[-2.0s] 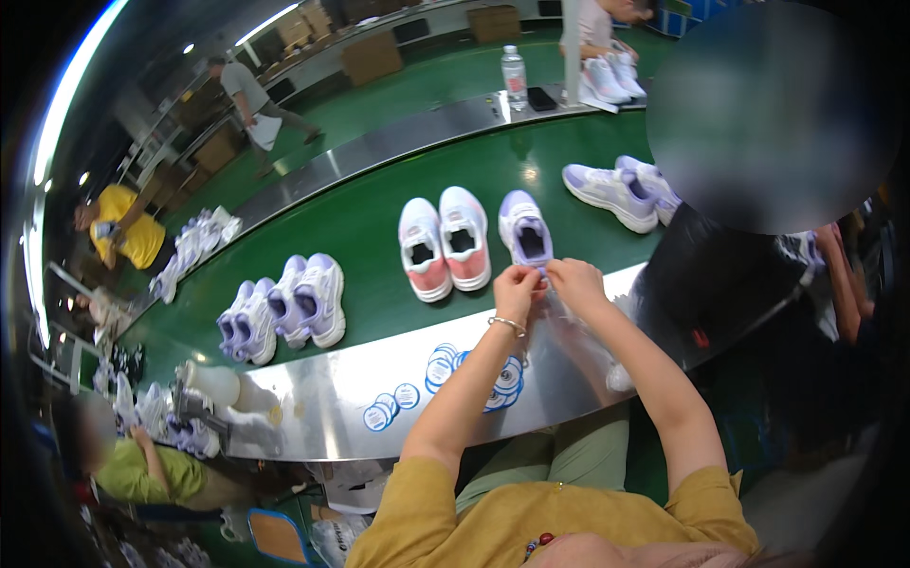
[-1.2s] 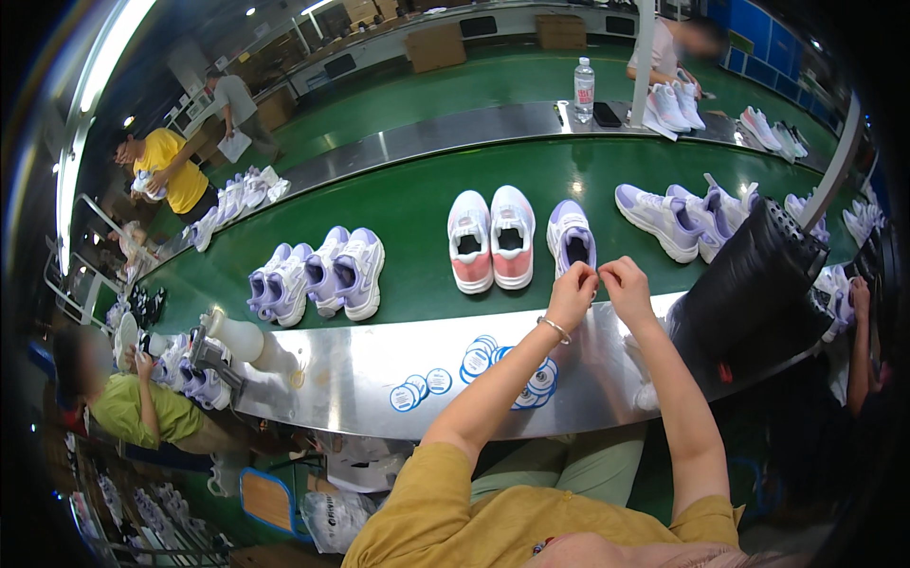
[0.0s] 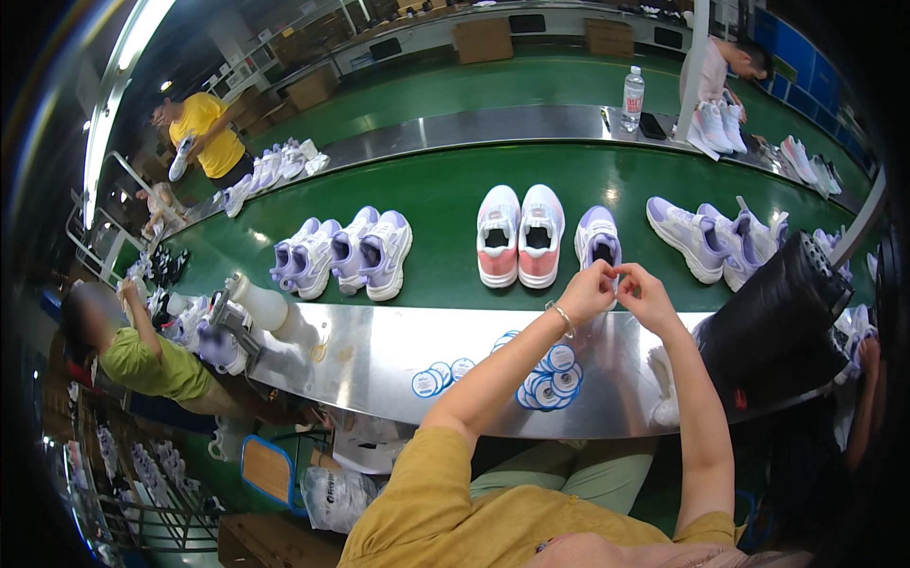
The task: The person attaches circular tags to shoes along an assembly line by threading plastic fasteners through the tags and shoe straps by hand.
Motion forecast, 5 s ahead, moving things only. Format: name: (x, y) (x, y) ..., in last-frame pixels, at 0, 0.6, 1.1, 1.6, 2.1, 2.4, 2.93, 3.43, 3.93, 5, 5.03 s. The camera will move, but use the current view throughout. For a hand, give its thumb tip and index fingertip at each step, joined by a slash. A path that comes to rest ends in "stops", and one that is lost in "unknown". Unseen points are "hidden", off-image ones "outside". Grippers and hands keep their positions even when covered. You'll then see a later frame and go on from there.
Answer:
white and lavender sneaker: (597, 240) (600, 242) (607, 257) (608, 246) (609, 249) (615, 261) stops
white and lavender sneaker: (687, 237) (687, 237) (687, 237) (705, 239) (656, 259) (648, 268) stops
round blue and white tag: (616, 285) hidden hidden hidden (611, 304) stops
thin clear plastic fastener: hidden hidden hidden hidden hidden hidden (697, 310) (707, 343) (655, 376) (634, 397) (636, 398)
left hand: (611, 294)/(611, 278) (622, 294)/(619, 279) (608, 296)/(601, 282) (606, 277)/(597, 265) (593, 281)/(587, 259) (626, 342)/(627, 332) (689, 416)/(708, 394) (649, 410)/(657, 395) (602, 367)/(596, 350) (608, 368)/(602, 367) (609, 370)/(604, 369)
right hand: (620, 295)/(616, 276) (624, 293)/(623, 277) (683, 306)/(684, 297) (704, 284)/(705, 278) (664, 285)/(658, 278) (694, 340)/(692, 336) (696, 323)/(695, 323) (711, 346)/(705, 342) (656, 384)/(652, 384) (640, 400)/(637, 404) (642, 400)/(638, 404)

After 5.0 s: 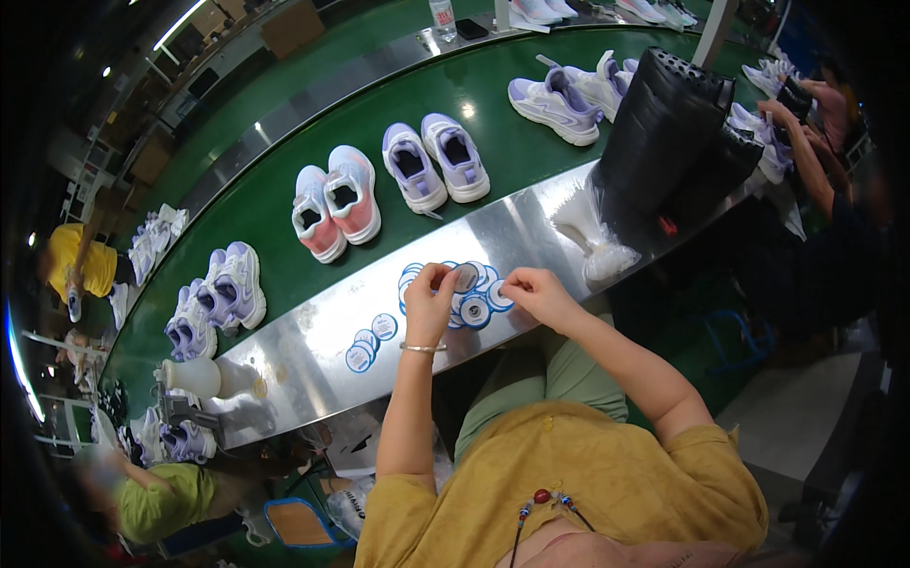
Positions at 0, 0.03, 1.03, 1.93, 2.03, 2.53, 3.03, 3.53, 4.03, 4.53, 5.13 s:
round blue and white tag: (465, 277) (466, 277) (506, 248) hidden hidden hidden hidden hidden hidden (524, 408) (535, 391)
left hand: (454, 275)/(450, 276) (456, 276)/(453, 278) (497, 252)/(494, 247) (486, 250)/(481, 249) (483, 246)/(478, 247) (484, 261)/(479, 260) (523, 279)/(517, 274) (526, 308)/(521, 301) (447, 399)/(447, 393) (469, 489)/(477, 487) (484, 498)/(494, 498)
right hand: (505, 290)/(507, 295) (506, 289)/(507, 294) (510, 272)/(515, 268) (501, 264)/(510, 264) (498, 261)/(506, 259) (507, 274)/(512, 277) (523, 377)/(523, 377) (514, 387)/(515, 385) (512, 413)/(512, 409) (534, 419)/(532, 417) (547, 402)/(548, 403)

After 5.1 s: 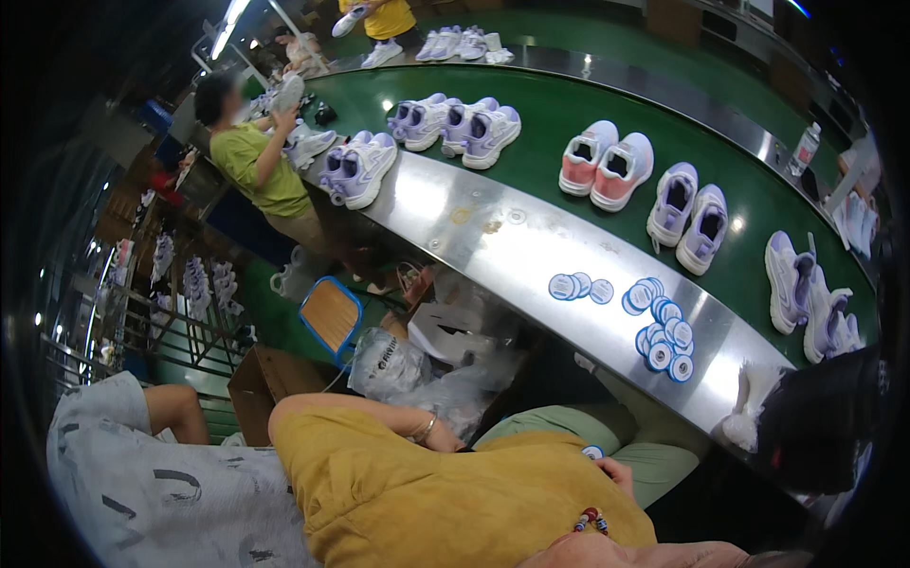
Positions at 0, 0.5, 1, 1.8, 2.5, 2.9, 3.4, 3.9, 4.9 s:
white and lavender sneaker: (785, 281) (785, 281) (785, 281) (785, 281) (785, 281) (785, 281) (785, 281) (785, 281) (756, 252)
round blue and white tag: (591, 453) (608, 468) hidden hidden hidden hidden (663, 414) (713, 405) (751, 348)
thin clear plastic fastener: hidden hidden hidden hidden hidden hidden (655, 414) (706, 405) hidden
left hand: (461, 467)/(464, 474) (470, 465)/(471, 469) (621, 377)/(622, 376) (703, 453)/(704, 451) (637, 458)/(638, 458) (600, 460)/(601, 461) (646, 415)/(652, 411) (721, 350)/(719, 346) (743, 277)/(737, 258)
right hand: (588, 469)/(587, 470) (604, 480)/(602, 481) (592, 440)/(589, 441) (614, 453)/(610, 452) (605, 465)/(605, 464) (621, 466)/(617, 466) (646, 421)/(647, 419) (704, 412)/(703, 410) (752, 356)/(746, 353)

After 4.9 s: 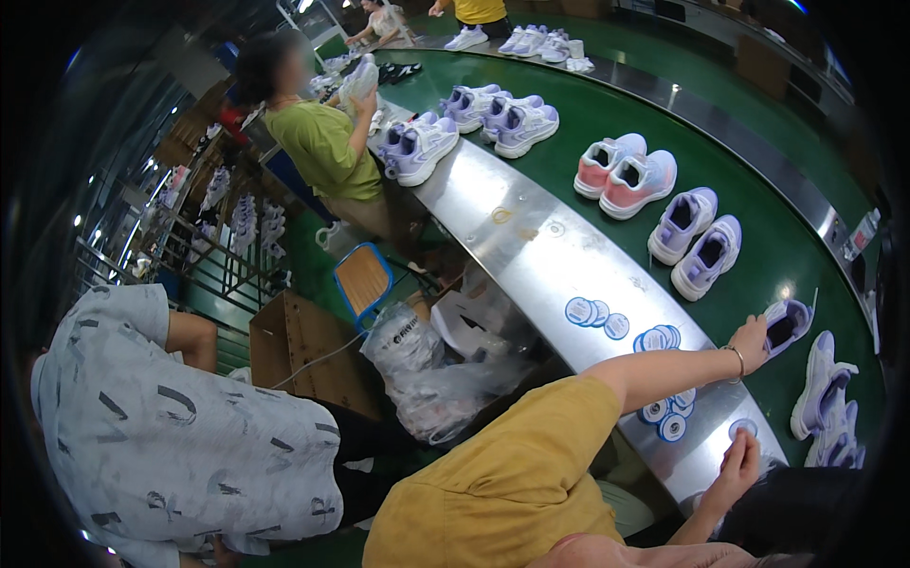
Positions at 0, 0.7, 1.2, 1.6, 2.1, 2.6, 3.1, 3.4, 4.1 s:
round blue and white tag: (742, 430) (743, 382) (742, 352) (736, 350) (740, 349) hidden hidden hidden hidden
left hand: (760, 350)/(760, 328) (758, 354)/(756, 355) (744, 342)/(743, 348) (738, 338)/(736, 343) (742, 315)/(738, 317) (745, 300)/(746, 298) (738, 297)/(747, 290) (736, 301)/(747, 291) (730, 293)/(741, 284)
right hand: (740, 439)/(736, 433) (761, 371)/(760, 375) (749, 364)/(748, 364) (744, 356)/(742, 357) (753, 359)/(756, 349) (739, 332)/(740, 333) (746, 296)/(750, 290) stops

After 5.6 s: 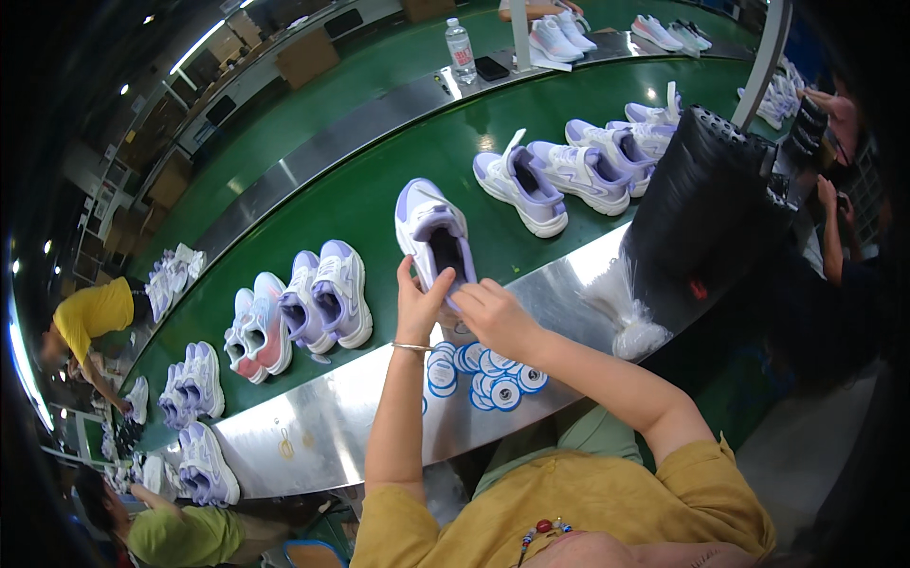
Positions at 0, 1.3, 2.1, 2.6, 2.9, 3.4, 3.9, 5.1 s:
white and lavender sneaker: (434, 241) (542, 260) (583, 247) hidden hidden hidden (561, 301) (556, 313)
left hand: (447, 274)/(413, 258) (524, 308)/(498, 272) (567, 304)/(555, 268) (613, 323)/(597, 284) (608, 330)/(587, 289) (581, 337)/(564, 286) (535, 353)/(515, 309) (549, 370)/(531, 328)
right hand: (461, 318)/(462, 304) (572, 293)/(557, 280) (545, 303)/(548, 294) (588, 343)/(600, 331) (583, 344)/(602, 339) (633, 317)/(628, 300) (599, 336)/(597, 318) (603, 345)/(575, 339)

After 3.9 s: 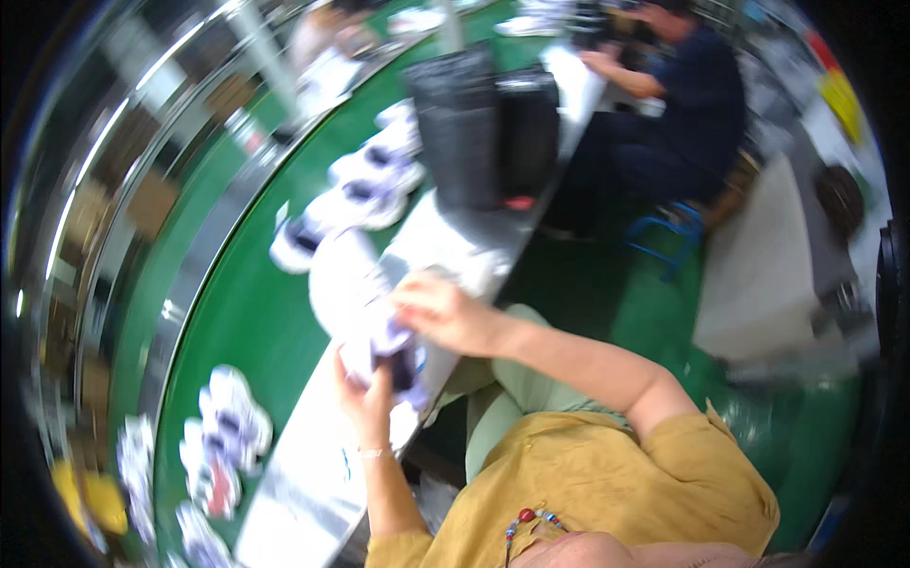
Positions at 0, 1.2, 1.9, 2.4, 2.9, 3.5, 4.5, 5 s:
white and lavender sneaker: (363, 312) (370, 324) (277, 339) stops
white and lavender sneaker: (299, 239) (299, 239) (299, 239) (308, 258) (422, 297) (429, 294) (433, 285) (442, 281)
left hand: (379, 367)/(342, 341) (399, 374)/(352, 349) (272, 364)/(267, 372) (277, 352)/(274, 360) (404, 304)/(377, 298) (441, 301)/(404, 291) (449, 288)/(426, 265) (462, 277)/(452, 272)
right hand: (402, 323)/(390, 308) (425, 326)/(390, 336) (389, 263)/(364, 251) (338, 261)/(334, 260) (470, 314)/(460, 306) (422, 282)/(410, 271) (472, 236)/(451, 224) (440, 222)/(421, 212)

